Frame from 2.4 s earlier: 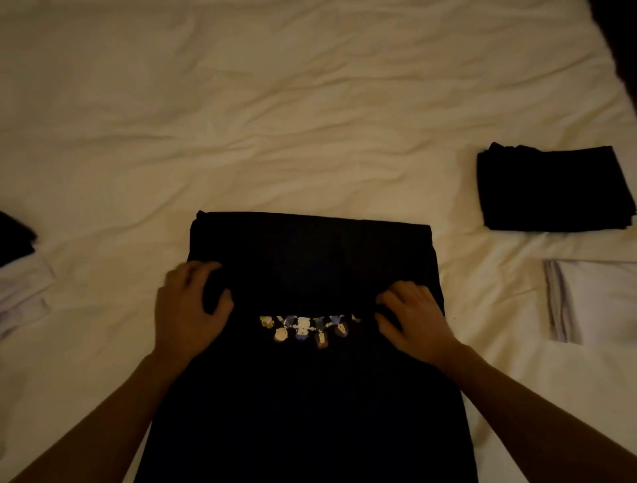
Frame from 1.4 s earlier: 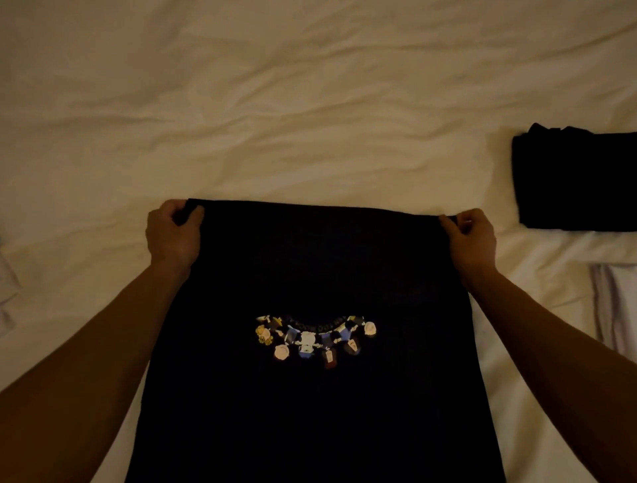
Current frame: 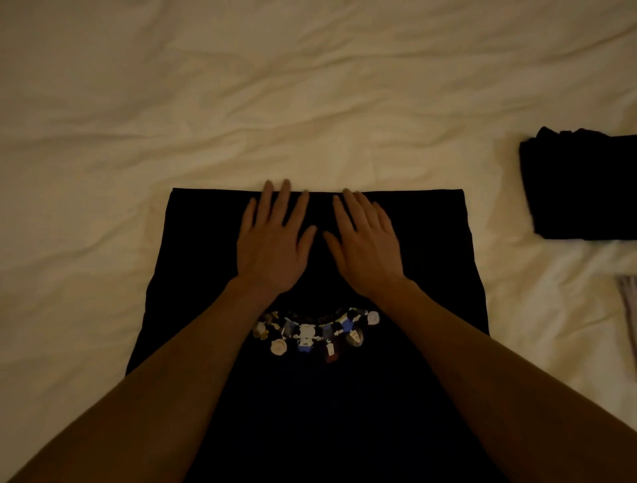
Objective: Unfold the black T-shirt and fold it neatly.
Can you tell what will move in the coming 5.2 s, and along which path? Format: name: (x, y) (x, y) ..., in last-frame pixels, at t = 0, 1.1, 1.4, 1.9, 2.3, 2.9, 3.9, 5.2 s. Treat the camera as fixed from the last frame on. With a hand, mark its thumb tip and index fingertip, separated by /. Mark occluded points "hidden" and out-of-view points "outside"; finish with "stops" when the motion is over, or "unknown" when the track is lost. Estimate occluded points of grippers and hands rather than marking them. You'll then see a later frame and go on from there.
black T-shirt with cartoon print: (314, 339) (316, 344) (315, 375) (312, 446) (316, 428) (318, 429) (316, 442) outside
left hand: (312, 224)/(302, 194) (188, 213)/(196, 198) (169, 228)/(171, 206) (140, 377)/(155, 357) (161, 377)/(151, 361) outside (168, 336)/(166, 342) outside
right hand: (330, 231)/(342, 204) (458, 211)/(451, 216) (482, 224)/(478, 226) (496, 356)/(496, 354) (480, 365)/(485, 357) (511, 463)/(509, 473) (445, 323)/(480, 316) outside

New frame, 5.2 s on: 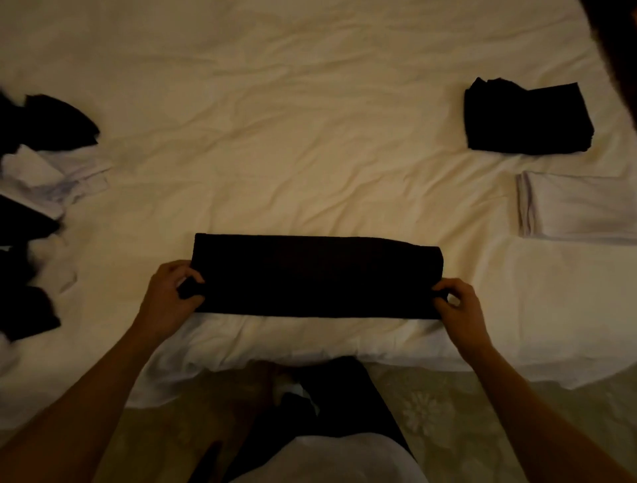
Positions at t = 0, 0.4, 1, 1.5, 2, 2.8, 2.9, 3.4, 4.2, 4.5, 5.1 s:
black T-shirt with cartoon print: (317, 277) (313, 283) (314, 284) (316, 281) (313, 278) (278, 275) (270, 279) (268, 270) (259, 276) (259, 281) (376, 226)
left hand: (196, 304)/(200, 288) (204, 295)/(189, 282) (267, 263)/(253, 245) (213, 249)/(214, 254) (198, 266)/(180, 258) (308, 280)/(308, 261) (278, 263)/(283, 255) (213, 260)/(207, 259) (205, 256)/(186, 252) (217, 270)/(215, 282) (333, 211)/(327, 201)
right hand: (437, 306)/(431, 297) (427, 310)/(428, 302) (379, 269)/(394, 249) (418, 263)/(421, 270) (421, 273)/(431, 279) (339, 251)/(345, 249) (284, 255)/(295, 249) (214, 286)/(213, 277) (278, 277)/(292, 252) (289, 276)/(304, 281) (446, 219)/(452, 218)

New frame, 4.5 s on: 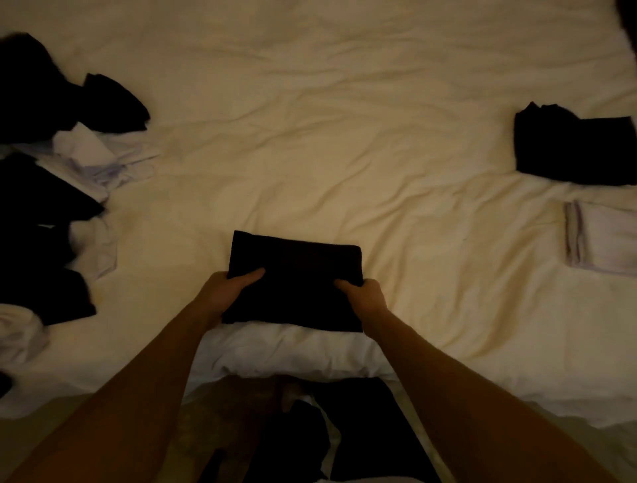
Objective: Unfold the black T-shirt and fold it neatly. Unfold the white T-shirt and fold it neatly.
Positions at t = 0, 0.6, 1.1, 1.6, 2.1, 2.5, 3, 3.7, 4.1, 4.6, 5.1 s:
black T-shirt with cartoon print: (297, 282) (446, 237) (611, 178) (573, 151) (547, 160) (562, 153) (567, 148) stops
white T-shirt with blue lettering: (20, 334) (20, 334) (20, 334) (20, 334) (20, 334) (20, 334) (20, 334) (20, 334) (20, 334) (20, 334) (22, 273)
left hand: (271, 266)/(260, 278) (427, 215)/(413, 205) outside/(634, 123) (596, 98)/(564, 104) (572, 114)/(529, 122) (576, 125)/(560, 103) (592, 70)/(579, 65) (278, 77)/(288, 77) (47, 147)/(66, 147) (40, 248)/outside outside
right hand: (337, 279)/(348, 286) (544, 236)/(544, 235) outside outside (621, 138)/(622, 149) (631, 126)/outside (627, 82)/(619, 82) (342, 99)/(328, 99) (134, 144)/(126, 147) (19, 245)/(27, 234) (14, 252)/(35, 227)

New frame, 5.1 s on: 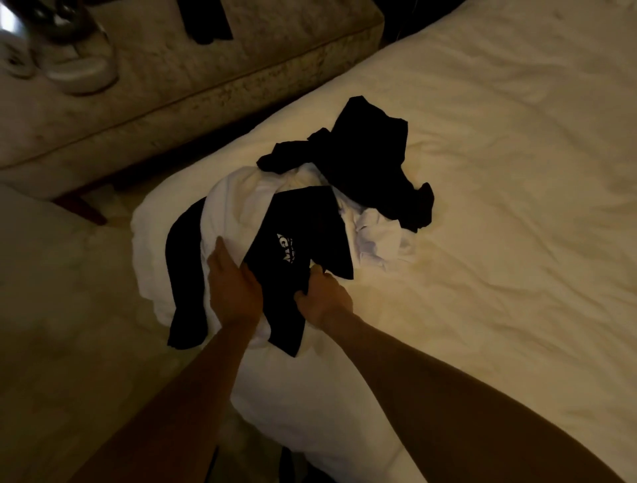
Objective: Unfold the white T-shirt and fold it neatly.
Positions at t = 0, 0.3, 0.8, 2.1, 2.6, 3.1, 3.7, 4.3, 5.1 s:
white T-shirt with blue lettering: (234, 224) (243, 250) (357, 248) outside outside outside outside outside outside
left hand: (244, 264)/(224, 244) (282, 240)/(282, 242) (539, 256)/(527, 239) unknown
right hand: (298, 289)/(313, 270) (288, 236)/(280, 260) (550, 185)/(536, 188) outside outside outside unknown

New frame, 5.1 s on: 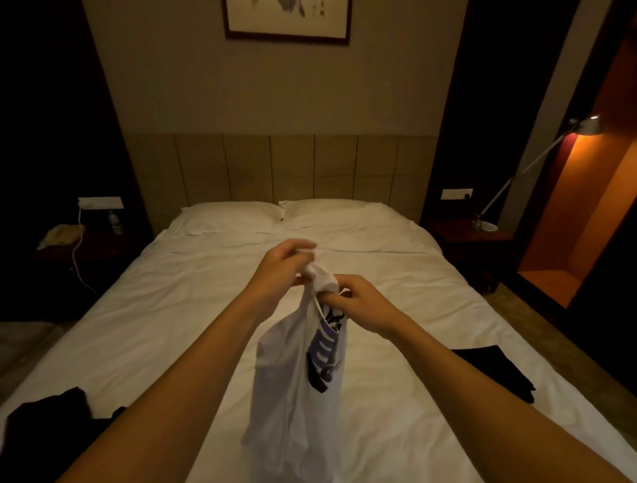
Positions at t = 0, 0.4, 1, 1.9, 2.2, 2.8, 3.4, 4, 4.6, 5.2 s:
white T-shirt with blue lettering: (302, 378) (333, 374) (342, 352) (336, 370) (356, 380) (360, 387) (342, 395) (328, 465) outside outside
left hand: (308, 254)/(318, 247) (325, 278)/(330, 279) (348, 220)/(335, 244) (346, 285)/(339, 303) (346, 356)/(327, 377) (272, 271)/(267, 281) (234, 234)/(252, 238) (5, 121)/(65, 212) (214, 449)/(201, 470) (269, 363)/(261, 382)
right hand: (319, 294)/(321, 298) (332, 274)/(334, 282) (342, 266)/(337, 247) (374, 257)/(385, 268) (388, 244)/(384, 253) (417, 279)/(436, 283) (442, 226)/(446, 237) outside/(592, 203) (393, 456)/(406, 459) (357, 353)/(374, 365)

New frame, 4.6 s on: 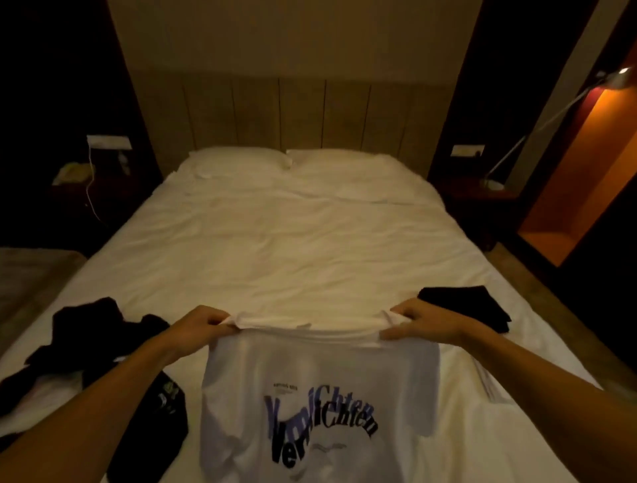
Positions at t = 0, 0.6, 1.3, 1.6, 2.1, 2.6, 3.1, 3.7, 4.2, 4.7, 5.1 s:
white T-shirt with blue lettering: (317, 418) (325, 393) (323, 409) (324, 406) (322, 397) (324, 402) (317, 393) (314, 397) (314, 397) (300, 398) (307, 395)
left hand: (237, 330)/(228, 342) (278, 288)/(270, 303) (271, 307)/(267, 307) (254, 347)/(254, 355) (232, 316)/(227, 323) (221, 333)/(215, 347) (212, 332)/(208, 337) (172, 334)/(169, 335) (322, 333)/(323, 338) (373, 353)/(371, 356) (376, 351)/(375, 354)
right hand: (379, 335)/(389, 339) (356, 285)/(370, 295) (321, 300)/(333, 294) (250, 344)/(265, 351) (238, 350)/(247, 361) (232, 362)/(238, 368) (212, 354)/(213, 363) (202, 365)/(201, 371) (361, 347)/(359, 349) (390, 351)/(389, 353) (422, 340)/(435, 344)

